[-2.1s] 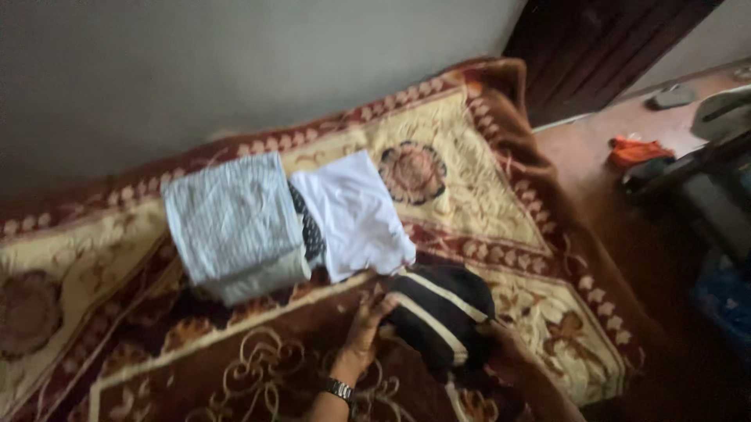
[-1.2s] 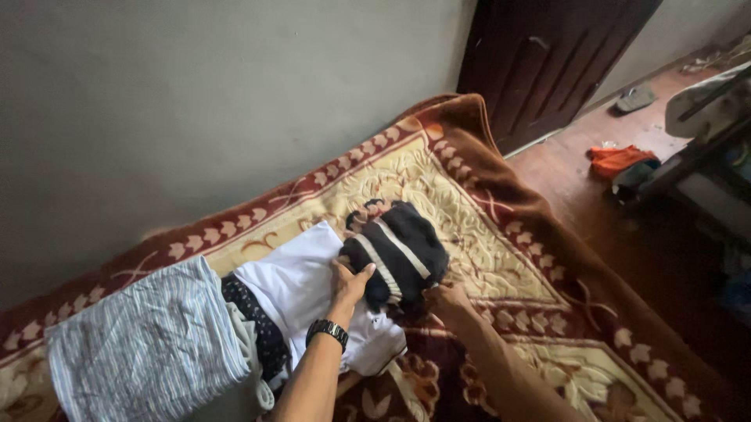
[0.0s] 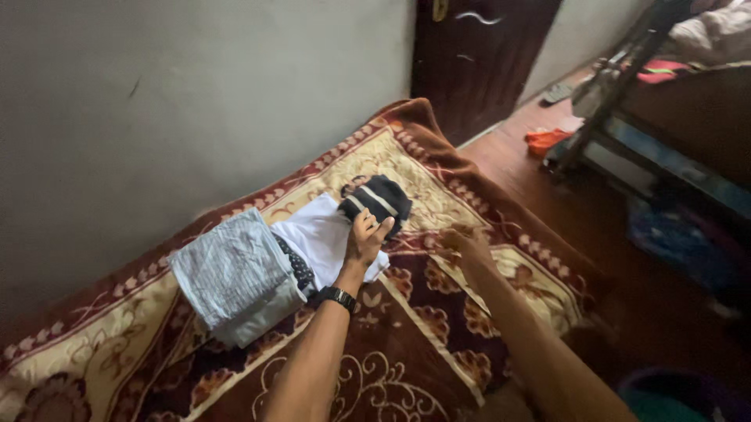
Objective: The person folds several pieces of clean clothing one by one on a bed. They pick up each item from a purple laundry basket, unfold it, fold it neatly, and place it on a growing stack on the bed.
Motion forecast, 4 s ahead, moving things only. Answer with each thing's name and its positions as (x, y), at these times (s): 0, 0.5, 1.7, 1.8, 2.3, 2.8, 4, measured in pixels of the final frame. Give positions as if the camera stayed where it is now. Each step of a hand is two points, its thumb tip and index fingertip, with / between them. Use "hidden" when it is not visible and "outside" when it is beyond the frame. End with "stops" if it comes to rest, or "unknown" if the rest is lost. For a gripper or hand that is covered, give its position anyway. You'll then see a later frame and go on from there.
teal sleeveless top: hidden outside outside outside outside outside (364, 327)
left hand: (390, 221)/(366, 210) (548, 288)/(526, 263) outside outside/(664, 413) outside outside (315, 298)/(309, 291)
right hand: (448, 231)/(451, 224) (635, 334)/(629, 323) outside outside outside outside (401, 261)/(387, 260)

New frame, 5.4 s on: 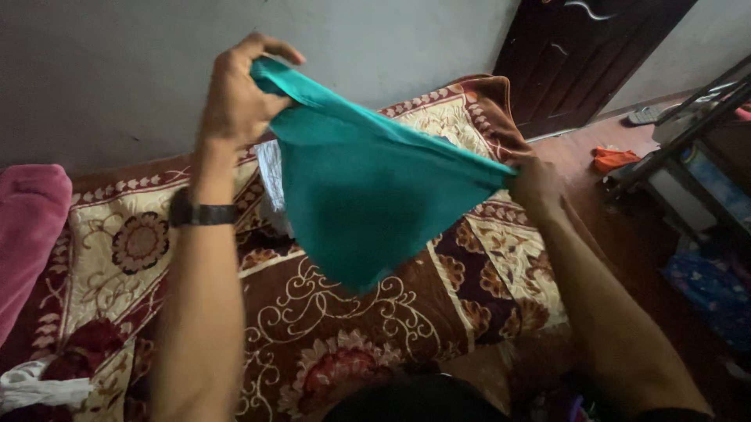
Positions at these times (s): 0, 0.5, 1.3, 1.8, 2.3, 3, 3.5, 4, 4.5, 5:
teal sleeveless top: (366, 188) (392, 159) (398, 187) (390, 149) (398, 253) (396, 279) (393, 245) (392, 256) stops
left hand: (297, 92)/(300, 67) (239, 121)/(257, 107) (251, 114)/(253, 115) (206, 99)/(208, 86) (280, 297)/(281, 298) (304, 300)/(304, 298) (316, 230)/(310, 218) (341, 297)/(329, 306) (337, 296)/(328, 307) (329, 297)/(323, 303)
right hand: (510, 183)/(509, 168) (568, 106)/(564, 98) (563, 122)/(555, 112) (584, 95)/(577, 83) (527, 265)/(521, 266) (496, 305)/(495, 302) (463, 214)/(464, 217) (450, 271)/(456, 275) (455, 286)/(464, 287) (454, 271)/(457, 276)

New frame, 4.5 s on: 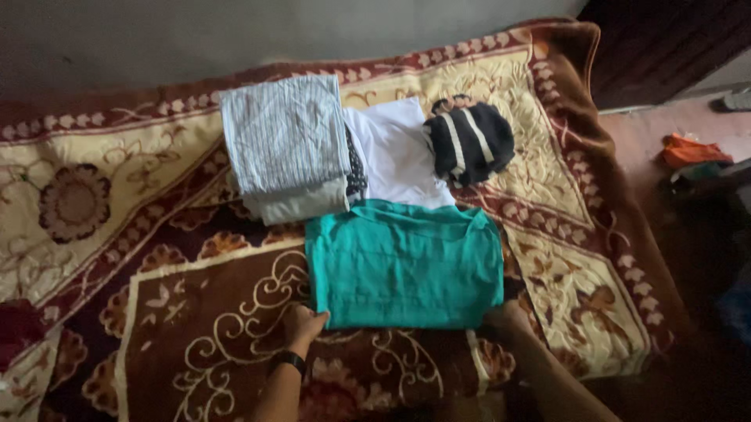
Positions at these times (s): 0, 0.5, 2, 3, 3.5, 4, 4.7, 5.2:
teal sleeveless top: (405, 267) (404, 264) (409, 258) (400, 259) (407, 266) (415, 267) (412, 235) (403, 306)
left hand: (328, 312)/(314, 326) (317, 316)/(309, 320) (310, 254)/(309, 265) (441, 329)/(431, 308) (433, 341)/(374, 289) (355, 295)/(362, 271) (339, 329)/(363, 293) (352, 358)/(362, 343)
right hand: (482, 322)/(492, 322) (485, 311)/(488, 317) (516, 249)/(513, 251) (438, 287)/(428, 289) (438, 266)/(420, 268) (474, 274)/(469, 252) (476, 296)/(471, 302) (464, 362)/(463, 353)

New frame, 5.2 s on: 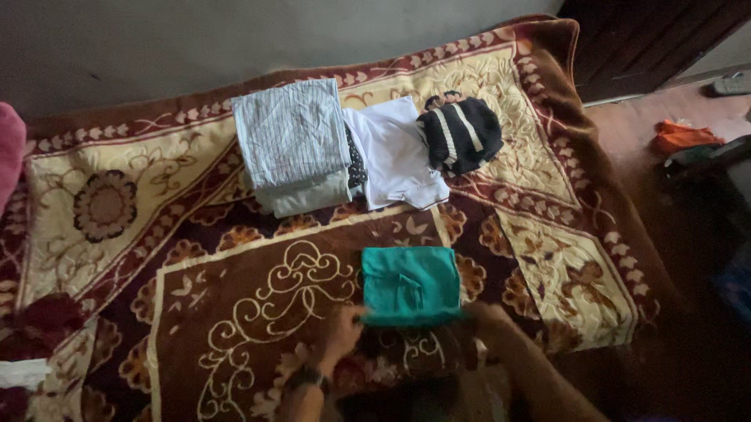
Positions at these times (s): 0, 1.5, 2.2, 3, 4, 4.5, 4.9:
teal sleeveless top: (410, 285) (420, 211) (400, 154) stops
left hand: (362, 322)/(370, 309) (381, 185)/(377, 177) (392, 202)/(384, 192) outside outside outside outside
right hand: (465, 327)/(465, 321) (457, 225)/(451, 220) (463, 262)/(457, 260) outside outside outside outside

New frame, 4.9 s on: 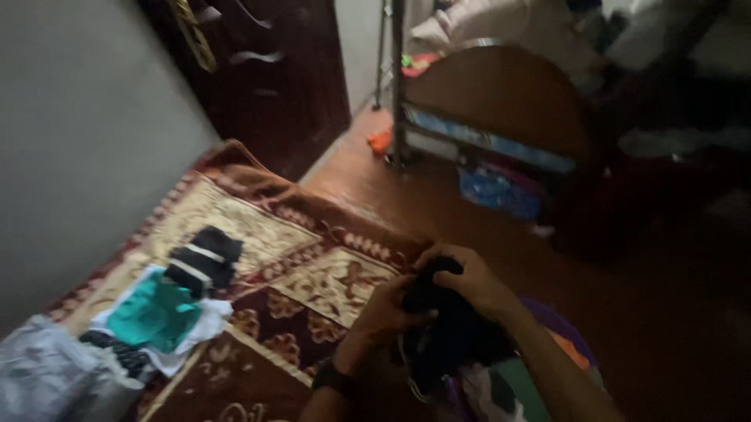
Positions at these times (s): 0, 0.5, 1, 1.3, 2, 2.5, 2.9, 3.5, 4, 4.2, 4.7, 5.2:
navy vest with neon green trim: (448, 328) (215, 336) (68, 409) (69, 414) (67, 348) (57, 382) outside outside (93, 412) outside outside (185, 414)
left hand: (430, 315)/(427, 281) (141, 356)/(109, 314) outside outside (35, 394)/outside outside outside outside outside outside outside outside
right hand: (430, 282)/(420, 267) (159, 336)/(153, 297) outside outside outside (52, 275)/(39, 262) (20, 300)/(49, 274) (65, 269)/(61, 260) (188, 306)/(173, 313) (248, 344)/(235, 345) (187, 342)/(179, 333) (232, 369)/(233, 360)

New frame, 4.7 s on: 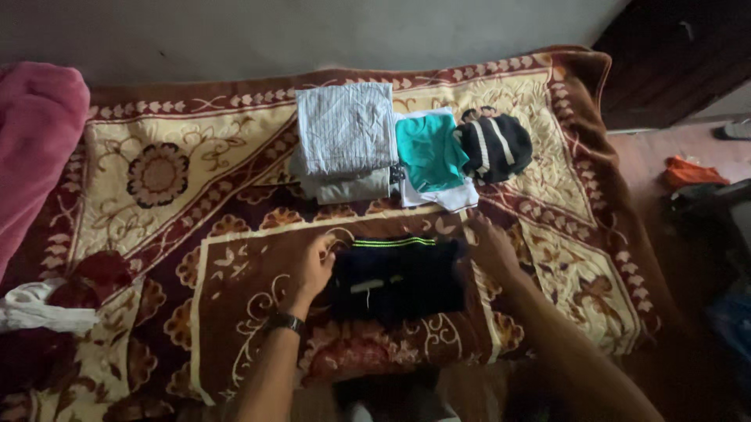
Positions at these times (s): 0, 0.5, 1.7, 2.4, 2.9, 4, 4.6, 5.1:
navy vest with neon green trim: (397, 279) (389, 268) (405, 234) (424, 216) (404, 218) (428, 236) (433, 240) (419, 242)
left hand: (335, 258)/(334, 244) (344, 297)/(326, 297) (396, 206)/(381, 199) (431, 283)/(401, 211) (387, 182)/(384, 181) (400, 212)/(405, 183) (398, 256)/(411, 236) (402, 227)/(407, 206)
right hand: (467, 250)/(464, 235) (448, 283)/(451, 277) (430, 208)/(426, 202) (456, 185)/(455, 177) (466, 214)/(467, 171) (466, 214)/(472, 197) (487, 203)/(493, 181) (469, 216)/(468, 202)

